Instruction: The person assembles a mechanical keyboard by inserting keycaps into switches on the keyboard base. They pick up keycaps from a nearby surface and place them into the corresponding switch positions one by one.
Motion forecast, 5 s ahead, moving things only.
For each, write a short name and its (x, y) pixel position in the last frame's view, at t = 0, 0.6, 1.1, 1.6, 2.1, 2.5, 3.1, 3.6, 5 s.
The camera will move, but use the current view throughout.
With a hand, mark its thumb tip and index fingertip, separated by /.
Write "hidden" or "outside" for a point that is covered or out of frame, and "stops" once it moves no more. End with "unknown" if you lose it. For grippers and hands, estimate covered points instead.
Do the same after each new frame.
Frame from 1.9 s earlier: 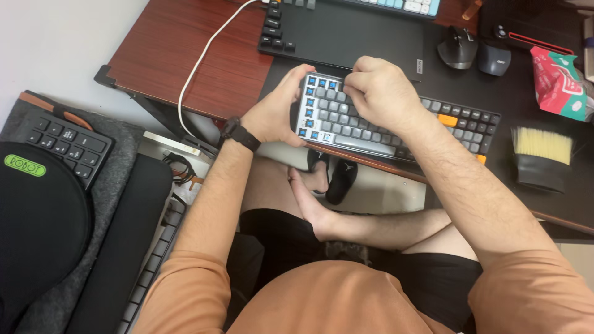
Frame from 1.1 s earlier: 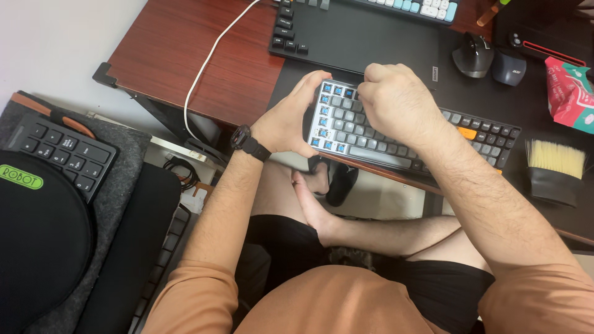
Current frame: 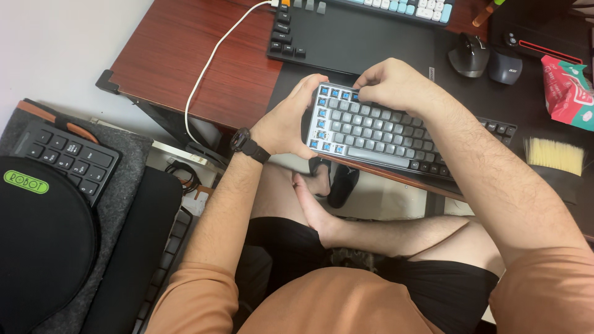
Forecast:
gray mechanical keyboard with orange keys: (410, 132) (411, 133) (411, 132) (410, 133) (410, 134) (410, 134) (409, 134) (406, 135) (399, 142)
left hand: (319, 155)/(326, 77) (320, 155)/(327, 78) (320, 156)/(327, 78) (320, 157)/(327, 79) (319, 156)/(326, 79) (320, 155)/(326, 79) (318, 156)/(325, 78) (316, 155)/(326, 83) (351, 87)/(353, 102)
right hand: (364, 97)/(357, 92) (360, 101)/(361, 93) (361, 99)/(361, 100) (358, 99)/(359, 102) (363, 99)/(357, 93) (361, 100)/(357, 94) (361, 98)/(355, 91) (382, 102)/(381, 95) (363, 111)/(360, 111)

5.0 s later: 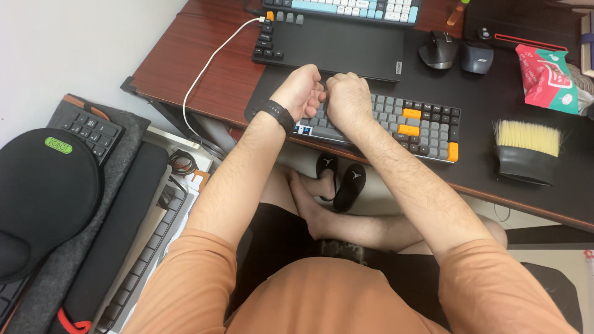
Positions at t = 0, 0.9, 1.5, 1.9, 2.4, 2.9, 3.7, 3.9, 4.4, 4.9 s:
gray keycap: hidden (321, 60) (321, 45) (299, 40) (327, 18) (317, 19) stops
blue keyboard switch: hidden hidden (317, 51) (299, 46) (294, 49) (286, 62) (327, 60) (338, 65) (335, 71) (335, 78)
left hand: (317, 75)/(319, 87) (322, 50)/(323, 59) (319, 54)/(319, 52) (306, 45)/(305, 47) (293, 51)/(290, 47) (285, 64)/(282, 58) (324, 64)/(323, 50) (336, 71)/(335, 58) (328, 72)/(330, 59) (300, 133)/(295, 63)
right hand: (334, 97)/(331, 97) (321, 65)/(324, 56) (320, 50)/(319, 47) (302, 38)/(299, 43) (325, 19)/(329, 16) (318, 23)/(321, 19) (333, 64)/(332, 60) (345, 63)/(344, 63) (337, 68)/(339, 69) (334, 86)/(334, 87)

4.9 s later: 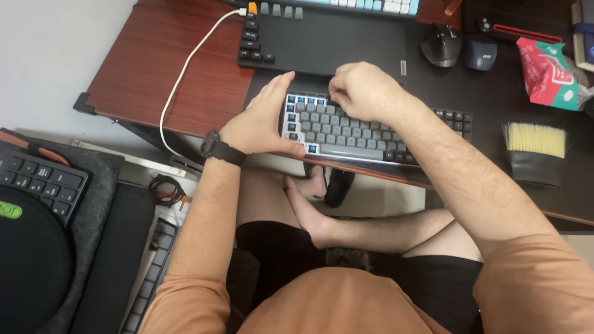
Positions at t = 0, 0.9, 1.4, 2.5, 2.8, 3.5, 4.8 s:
blue keyboard switch: (336, 88) (333, 100) stops
black keycap: (343, 100) (343, 100) (343, 100) (343, 100) (348, 101) hidden (323, 36)
left hand: (301, 154)/(290, 73) (290, 155)/(290, 83) (294, 154)/(292, 80) (293, 156)/(295, 84) (310, 101)/(300, 100) (344, 78)/(347, 108) (313, 42)/(310, 45)
right hand: (336, 97)/(335, 98) (343, 86)/(343, 83) (343, 99)/(335, 92) (362, 99)/(361, 90) (347, 104)/(349, 95) (347, 110)/(344, 96) (327, 39)/(331, 31)

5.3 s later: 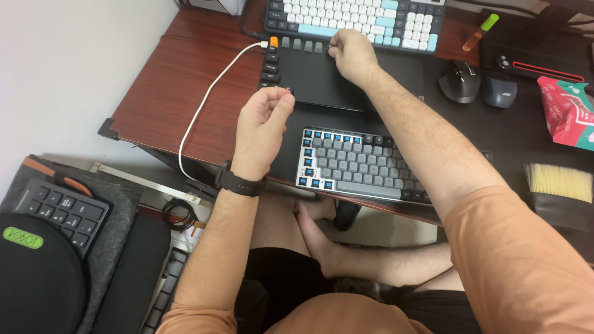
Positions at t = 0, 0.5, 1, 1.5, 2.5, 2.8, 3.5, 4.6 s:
black keycap: (368, 139) (368, 139) hidden hidden hidden (368, 120) (340, 51) (341, 52)
left hand: (290, 99)/(290, 96) (308, 103)/(308, 103) (363, 141)/(352, 146) (367, 125)/(364, 150) (372, 125)/(363, 141) (361, 110)/(362, 126) (307, 93)/(308, 105) (380, 119)/(371, 152)
right hand: (332, 51)/(335, 48) (332, 55)/(337, 40) (368, 146)/(368, 134) (370, 147)/(368, 140) (373, 130)/(371, 127) (364, 129)/(365, 116) (341, 57)/(343, 52) (384, 150)/(383, 135)

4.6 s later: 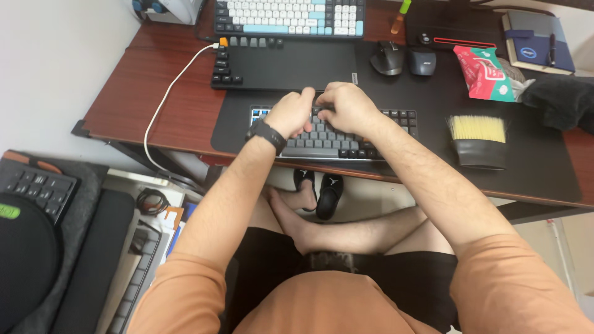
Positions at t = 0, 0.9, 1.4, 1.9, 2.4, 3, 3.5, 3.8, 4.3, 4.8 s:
black keycap: hidden hidden (317, 98) (303, 66) (298, 44) (291, 45) stops
left hand: (309, 89)/(311, 120) (296, 74)/(315, 110) (311, 90)/(310, 106) (296, 73)/(299, 83) (272, 86)/(276, 94) (281, 95)/(286, 103) (321, 105)/(319, 128) (334, 117)/(331, 128) (317, 96)/(323, 112) (325, 107)/(323, 92)
right hand: (321, 117)/(319, 105) (327, 120)/(320, 108) (319, 103)/(321, 101) (309, 72)/(310, 64) (300, 49)/(301, 45) (304, 44)/(305, 31) (328, 113)/(328, 108) (333, 122)/(327, 118) (333, 119)/(328, 114) (326, 105)/(331, 101)

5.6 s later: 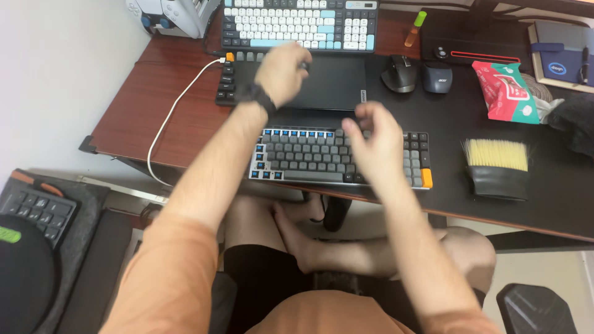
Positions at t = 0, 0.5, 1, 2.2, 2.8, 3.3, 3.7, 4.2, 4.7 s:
black keycap: (304, 66) (311, 51) (310, 49) (309, 61) stops
left hand: (305, 72)/(308, 61) (309, 57)/(313, 48) (310, 59)/(311, 47) (344, 132)/(334, 131) (333, 114)/(339, 132) (328, 105)/(343, 135) (335, 102)/(348, 138) (325, 94)/(339, 125) (320, 87)/(344, 125)
right hand: (346, 124)/(360, 112) (331, 164)/(345, 154) (336, 165)/(346, 158) (345, 131)/(341, 127) (348, 143)/(343, 130) (347, 143)/(342, 130) (343, 143)/(340, 135) (340, 141)/(337, 133) (346, 139)/(340, 130)

